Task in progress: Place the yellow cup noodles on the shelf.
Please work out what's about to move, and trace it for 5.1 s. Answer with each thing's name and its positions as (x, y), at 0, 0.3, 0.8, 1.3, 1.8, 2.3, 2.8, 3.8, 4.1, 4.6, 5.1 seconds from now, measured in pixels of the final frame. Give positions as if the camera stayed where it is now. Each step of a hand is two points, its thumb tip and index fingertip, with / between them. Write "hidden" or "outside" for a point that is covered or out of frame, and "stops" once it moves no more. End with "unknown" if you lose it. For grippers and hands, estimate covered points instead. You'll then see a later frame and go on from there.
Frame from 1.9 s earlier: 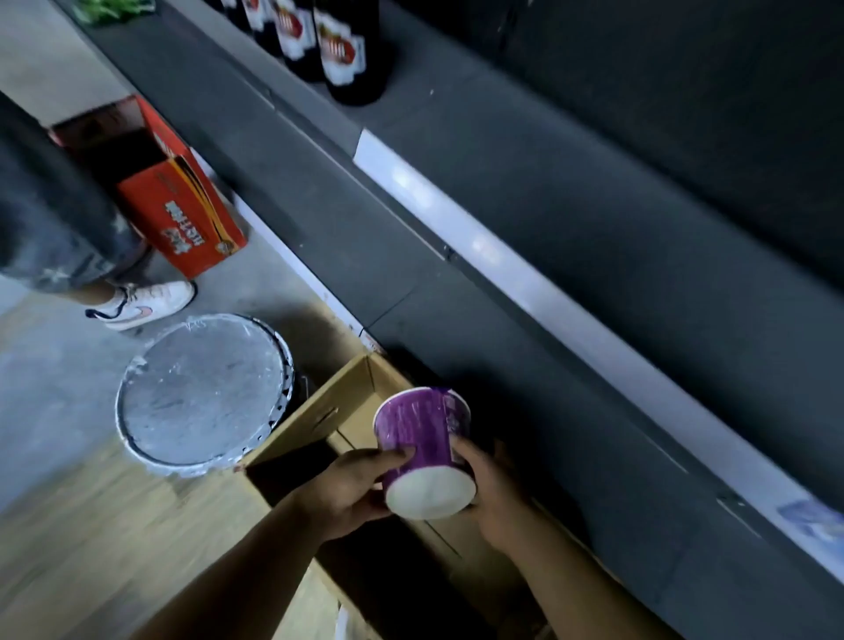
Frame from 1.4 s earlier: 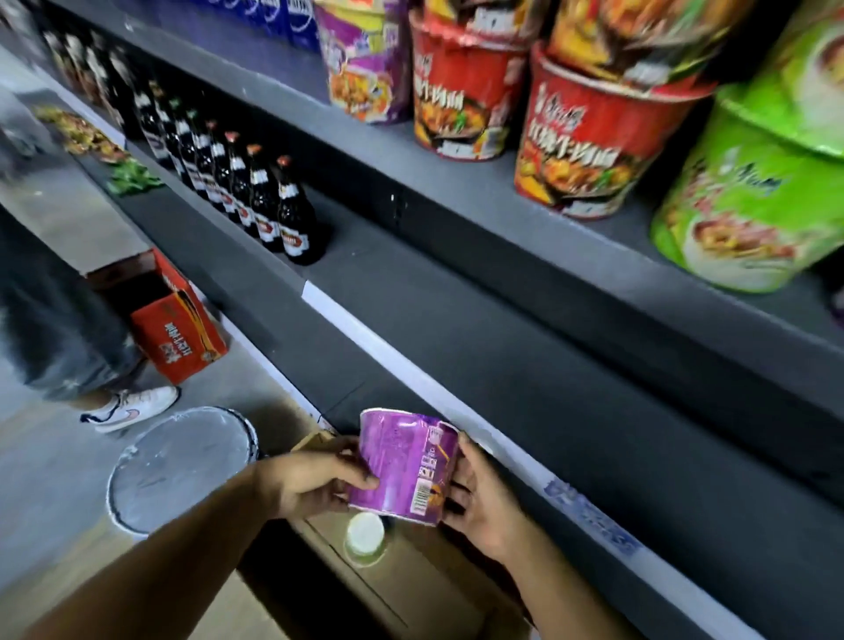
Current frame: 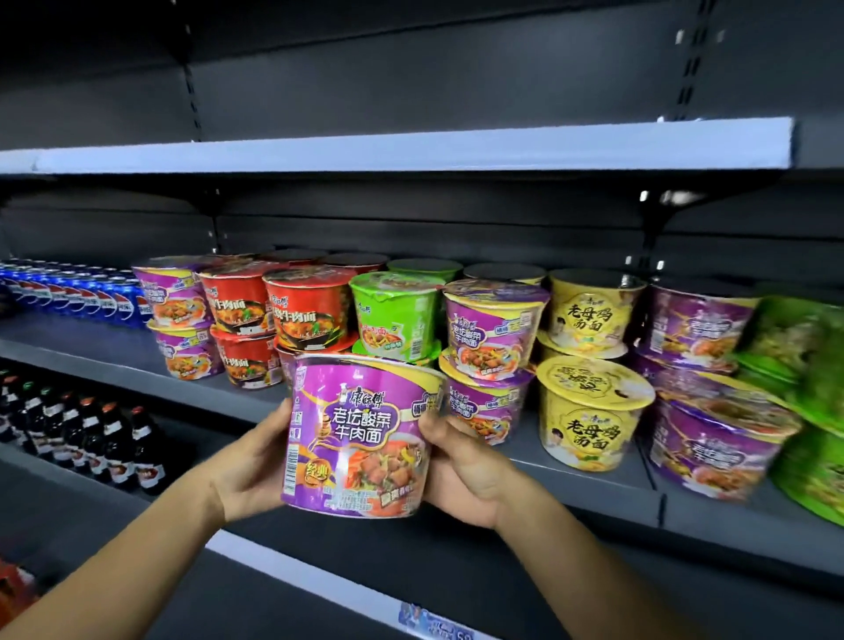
purple cup noodles: (361, 437) (408, 441) (472, 411) (663, 356) (732, 357) (731, 360) (745, 359) stops
left hand: (312, 399)/(360, 408) (343, 429)/(392, 410) (410, 378)/(433, 365) (632, 346)/(628, 309) (733, 360)/(706, 321) (729, 370)/(701, 325) (745, 373)/(701, 324) (765, 377)/(697, 321) (743, 375)/(684, 321) (732, 374)/(679, 319) (746, 371)/(696, 317)
right hand: (411, 429)/(367, 402) (459, 438)/(415, 405) (515, 419)/(494, 380) (742, 345)/(687, 312) (770, 355)/(761, 317) (770, 358)/(786, 314) (778, 348)/(776, 305) (792, 347)/(772, 318) (790, 348)/(773, 321) (796, 347)/(773, 319) (789, 342)/(767, 317)

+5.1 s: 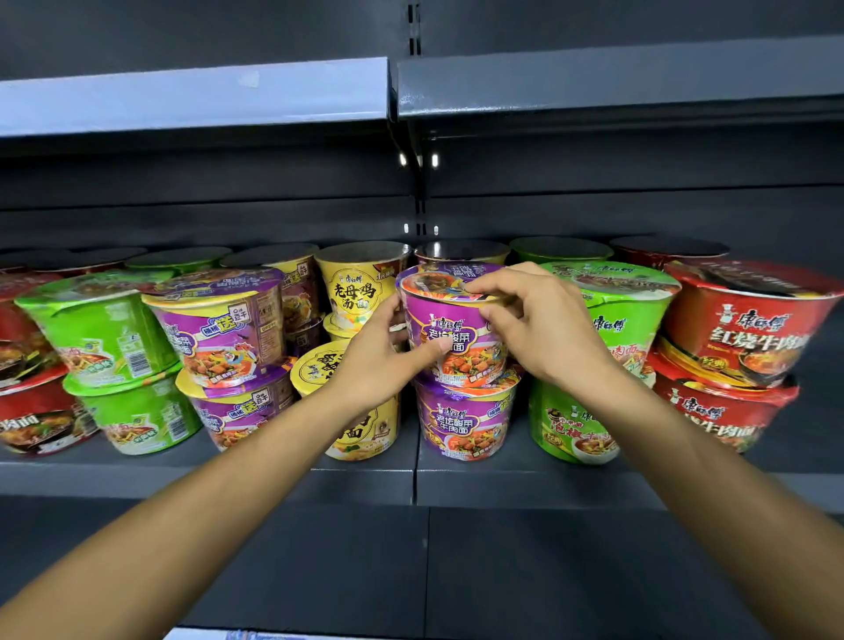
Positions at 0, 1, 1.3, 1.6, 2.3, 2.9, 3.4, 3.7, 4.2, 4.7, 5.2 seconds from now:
left hand: (451, 338)/(421, 286) (341, 369)/(356, 368) (241, 480)/(257, 476) outside outside outside outside outside outside outside outside
right hand: (482, 303)/(464, 280) (346, 427)/(319, 443) (267, 528)/(240, 554) outside outside outside outside outside outside outside outside

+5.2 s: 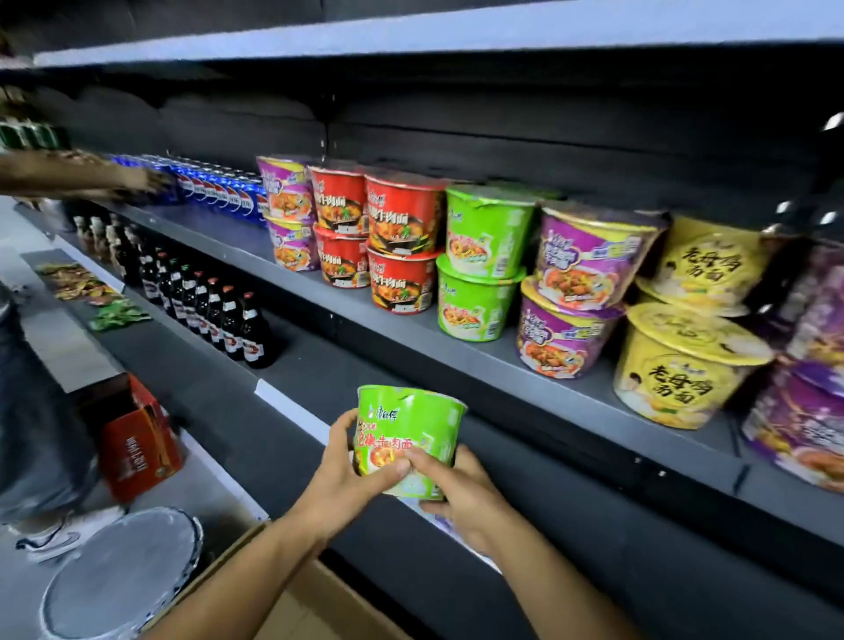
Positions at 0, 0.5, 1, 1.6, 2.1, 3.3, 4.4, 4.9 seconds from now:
green cup noodles: (407, 441) (497, 392) (609, 376) outside outside outside outside outside
left hand: (414, 465)/(377, 414) (485, 410)/(474, 380) (611, 350)/(600, 331) outside unknown
right hand: (397, 451)/(414, 444) (526, 410)/(508, 383) (679, 396)/(622, 359) outside unknown

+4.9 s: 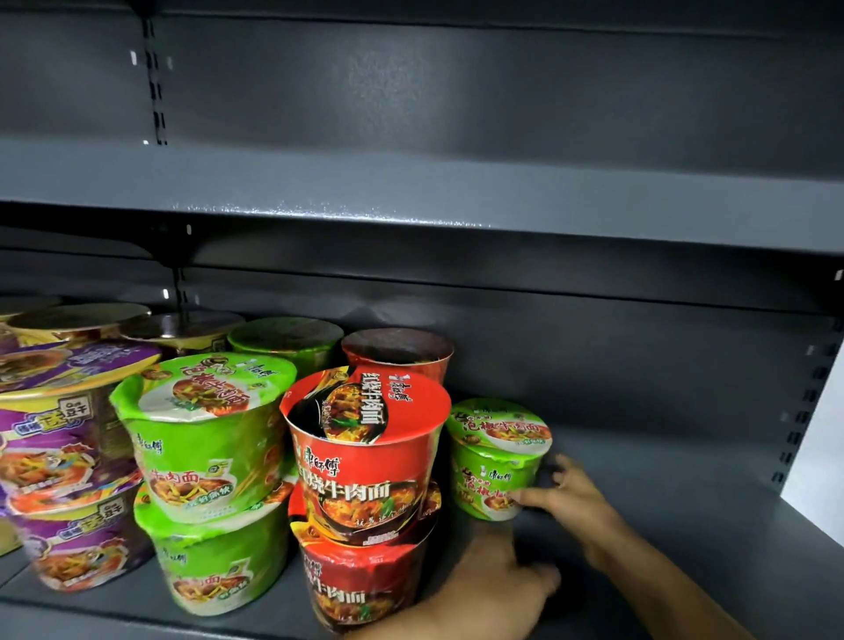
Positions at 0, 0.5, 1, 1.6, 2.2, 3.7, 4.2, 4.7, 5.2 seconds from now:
left hand: (536, 534)/(534, 495) (309, 547)/(284, 503) (320, 552)/(315, 526) (329, 551)/(319, 537) (334, 561)/(320, 539) (179, 515)/(172, 396) (159, 528)/(167, 434) (124, 534)/(149, 419) (162, 523)/(157, 423)
right hand: (499, 500)/(535, 458) (364, 538)/(414, 410) (355, 514)/(403, 413) (357, 535)/(392, 447) (357, 531)/(395, 440) (175, 496)/(254, 403) (201, 523)/(280, 416) (194, 526)/(278, 419) (191, 550)/(274, 437)

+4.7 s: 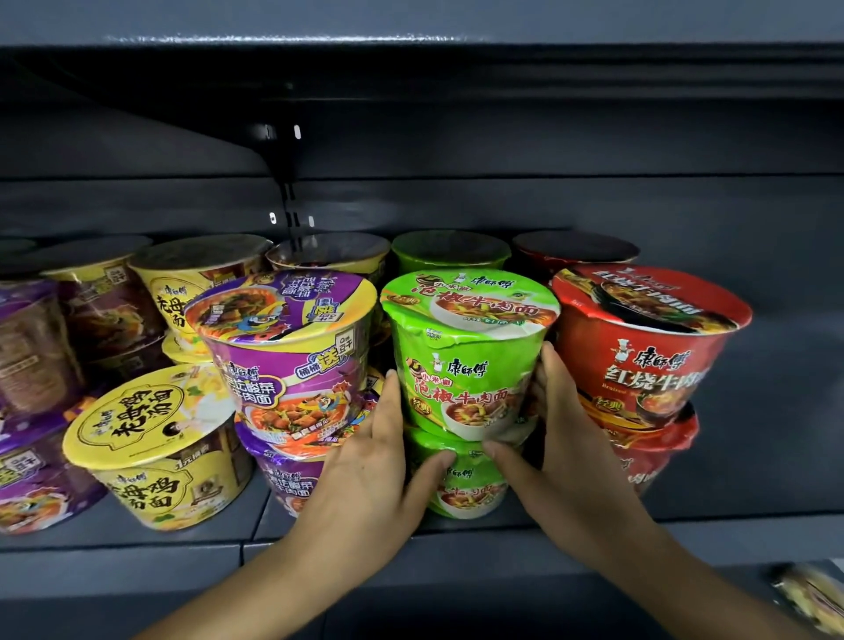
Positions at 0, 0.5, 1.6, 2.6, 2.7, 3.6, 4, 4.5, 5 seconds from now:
purple cup noodles: (286, 358) (286, 358) (278, 364) (265, 370) (269, 367) (285, 365) (280, 370) (265, 372) (259, 372)
left hand: (456, 459)/(394, 348) (452, 445)/(389, 353) (293, 402)/(260, 319) (239, 369)/(270, 319) (246, 364)/(269, 319) (260, 446)/(280, 358) (264, 458)/(270, 350) (271, 456)/(260, 347) (283, 453)/(256, 357)
right hand: (476, 444)/(534, 331) (474, 466)/(534, 349) (401, 373)/(519, 313) (370, 415)/(410, 350) (290, 427)/(363, 343) (333, 425)/(374, 355) (339, 424)/(367, 359) (290, 417)/(347, 352) (284, 407)/(356, 343)

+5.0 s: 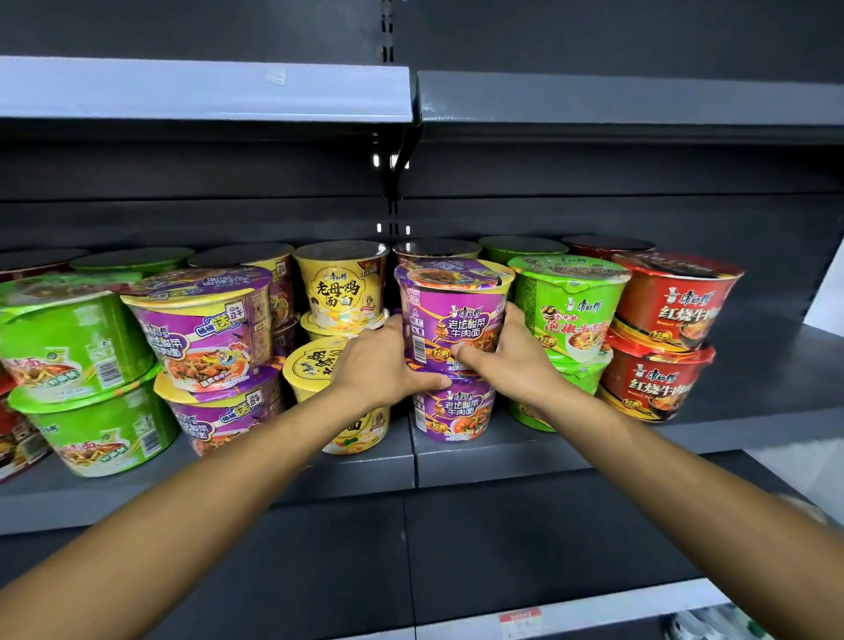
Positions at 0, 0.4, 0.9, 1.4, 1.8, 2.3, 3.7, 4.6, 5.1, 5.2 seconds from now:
left hand: (451, 378)/(409, 320) (429, 376)/(408, 319) (328, 399)/(346, 354) (339, 395)/(346, 350) (343, 396)/(351, 347) (341, 397)/(349, 346) (172, 380)/(169, 377) (193, 404)/(175, 399) (194, 405)/(177, 400) (197, 401)/(182, 396)
right hand: (448, 347)/(485, 306) (451, 351)/(503, 309) (348, 394)/(336, 356) (360, 333)/(347, 315) (418, 308)/(404, 265) (410, 299)/(403, 262) (229, 313)/(201, 288) (216, 313)/(208, 288) stops

